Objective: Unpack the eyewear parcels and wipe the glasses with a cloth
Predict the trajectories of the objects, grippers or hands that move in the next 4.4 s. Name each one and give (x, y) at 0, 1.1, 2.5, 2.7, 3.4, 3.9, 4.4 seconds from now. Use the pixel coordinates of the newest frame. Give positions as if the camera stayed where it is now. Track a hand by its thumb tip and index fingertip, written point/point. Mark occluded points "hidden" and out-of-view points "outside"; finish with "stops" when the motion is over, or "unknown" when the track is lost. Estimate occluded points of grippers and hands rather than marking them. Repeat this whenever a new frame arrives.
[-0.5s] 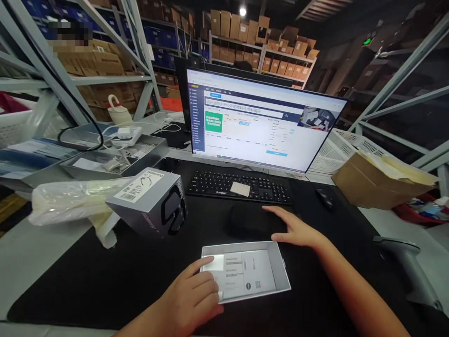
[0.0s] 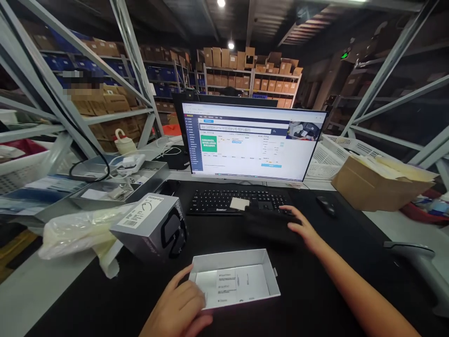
open silver box tray: (234, 278) (245, 221) stops
black zippered glasses case: (270, 227) (234, 243) (225, 226) (227, 234) (224, 282) (242, 260) (242, 260)
grey pouch with blue drawstring: hidden hidden (221, 215) (231, 228) (218, 275) (263, 229) (303, 200)
left hand: (206, 306)/(203, 313) (245, 270)/(224, 222) (212, 215)/(214, 208) (231, 249)/(227, 224) (237, 303)/(235, 278) (238, 281)/(241, 302) (227, 305)/(235, 289)
right hand: (288, 226)/(279, 211) (246, 258)/(242, 231) (261, 259)/(240, 240) (251, 250)/(239, 220) (246, 284)/(229, 271) (265, 228)/(265, 204) (301, 205)/(311, 183)

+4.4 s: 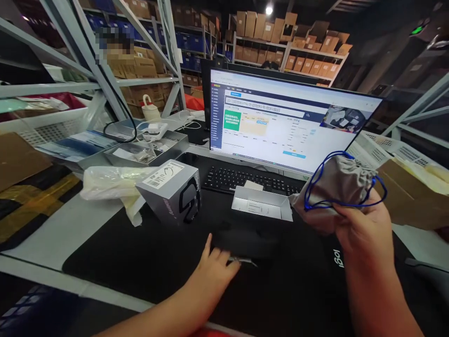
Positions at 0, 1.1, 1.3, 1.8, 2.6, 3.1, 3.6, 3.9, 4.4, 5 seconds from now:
grey pouch with blue drawstring: (333, 193) (318, 196) (318, 196) (292, 202) (263, 207) (264, 212) (274, 216) (264, 207) (275, 221) (271, 205)
left hand: (231, 273)/(240, 262) (240, 265)/(250, 254) (243, 267)/(252, 245) (259, 239)/(250, 201) (246, 207)/(261, 213) (237, 206)/(248, 213) (247, 212)/(251, 218) (238, 201)/(246, 202) (256, 218)/(269, 217) (257, 210)/(260, 201)
right hand: (330, 198)/(347, 176) (316, 200)/(324, 179) (316, 201)/(323, 179) (292, 213)/(293, 187) (271, 215)/(260, 209) (273, 229)/(269, 235) (282, 225)/(291, 226) (279, 217)/(278, 219) (275, 225)/(279, 229) (303, 201)/(296, 199)

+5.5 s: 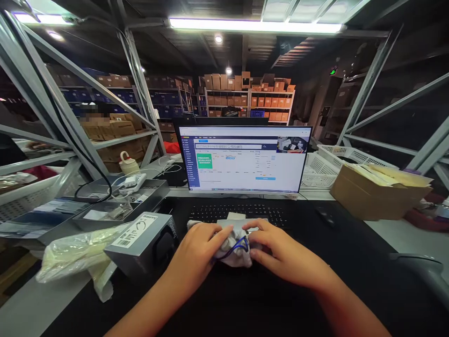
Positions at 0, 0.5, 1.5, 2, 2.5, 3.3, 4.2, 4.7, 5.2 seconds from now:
grey pouch with blue drawstring: (234, 246) (214, 270) (189, 271) (186, 276) (183, 281) stops
black-framed glasses: hidden hidden (247, 194) (234, 223) (217, 214) (211, 223) (232, 229) (230, 228) (222, 201)
white protective lens wrap: hidden hidden (251, 196) (241, 227) (222, 216) (274, 216) hidden hidden hidden
left hand: (209, 246)/(231, 228) (175, 282)/(183, 254) (200, 280)/(194, 253) (239, 225)/(235, 212) (221, 219)/(216, 214) (215, 228)/(215, 215) (221, 234)/(228, 218) (220, 231)/(225, 222) (209, 208)/(205, 197)
right hand: (254, 255)/(249, 259) (249, 259)/(248, 258) (266, 203)/(264, 208) (243, 229)/(244, 224) (262, 207)/(264, 210) (275, 220)/(278, 224) (258, 229)/(247, 208) (271, 208)/(265, 204) (255, 210)/(252, 209)

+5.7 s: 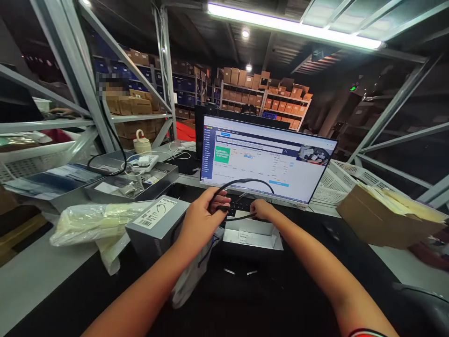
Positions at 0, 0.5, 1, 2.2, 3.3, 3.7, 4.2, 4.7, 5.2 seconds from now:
black-framed glasses: (241, 197) (240, 199) (242, 200) (242, 207) (252, 215) (265, 224) (258, 226) stops
pale cleaning cloth: (242, 214) (299, 239) (307, 277) (296, 278) (254, 247) (281, 240) (280, 237) (286, 238) (298, 243)
left hand: (228, 206)/(226, 194) (229, 209)/(228, 195) (235, 209)/(231, 195) (234, 214)/(235, 201) (251, 239)/(248, 208) (254, 248)/(260, 221) (241, 243)/(258, 215) (244, 242)/(261, 218) (248, 245)/(261, 220)
right hand: (248, 210)/(250, 209) (315, 230)/(321, 238) (332, 294)/(323, 289) (297, 282)/(300, 283) (247, 239)/(258, 248) (271, 230)/(290, 245) (269, 226)/(282, 246) (273, 225)/(286, 242) (279, 225)/(293, 238)

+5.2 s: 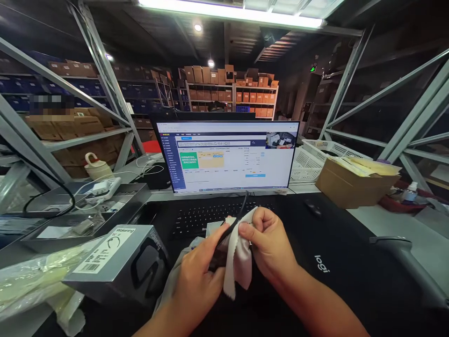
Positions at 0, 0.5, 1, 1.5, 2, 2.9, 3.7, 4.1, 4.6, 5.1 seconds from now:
black-framed glasses: (232, 231) (218, 223) (212, 222) (227, 228) (229, 227) (230, 226) (220, 239) (222, 245) (221, 252) (221, 250)
pale cleaning cloth: (239, 255) (242, 214) (221, 240) (231, 261) (230, 257) (231, 242) (287, 213) (238, 263) (237, 264) (234, 250)
left hand: (222, 254)/(228, 225) (214, 240)/(210, 213) (208, 243)/(200, 212) (223, 249)/(222, 222) (223, 248)/(223, 219) (214, 257)/(226, 222) (212, 248)/(223, 224) (203, 258)/(228, 230) (198, 268)/(235, 234) (197, 267)/(231, 231)
right hand: (239, 229)/(262, 235) (259, 201)/(270, 216) (228, 250)/(248, 252) (230, 230)/(257, 247) (231, 225)/(257, 241) (217, 252)/(246, 260) (306, 192)/(309, 198) (255, 245)/(258, 241) (237, 249)/(263, 240) (234, 245)/(259, 242)

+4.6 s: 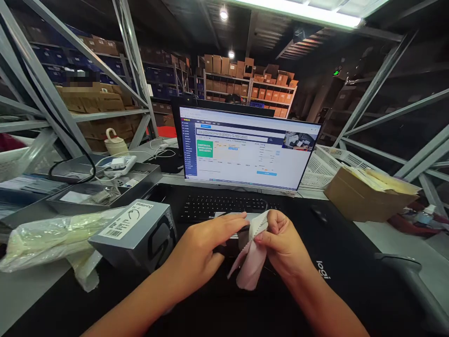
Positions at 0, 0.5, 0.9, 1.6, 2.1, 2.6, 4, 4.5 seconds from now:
black-framed glasses: (235, 239) (235, 237) (233, 231) (228, 215) (226, 221) (224, 220) (243, 221) (240, 225)
pale cleaning cloth: (251, 253) (249, 239) (249, 247) (256, 230) (255, 227) (263, 222) (255, 221) (256, 226)
left hand: (211, 251)/(250, 224) (209, 250)/(247, 221) (211, 244)/(246, 216) (208, 230)/(228, 203) (215, 233)/(230, 209) (219, 231)/(231, 206) (225, 240)/(242, 209) (223, 242)/(243, 212)
right hand: (255, 238)/(277, 235) (252, 234)/(273, 236) (250, 230)/(272, 230) (264, 210)/(266, 200) (259, 228)/(266, 224) (268, 228)/(266, 225) (253, 215)/(261, 217) (241, 231)/(253, 228)

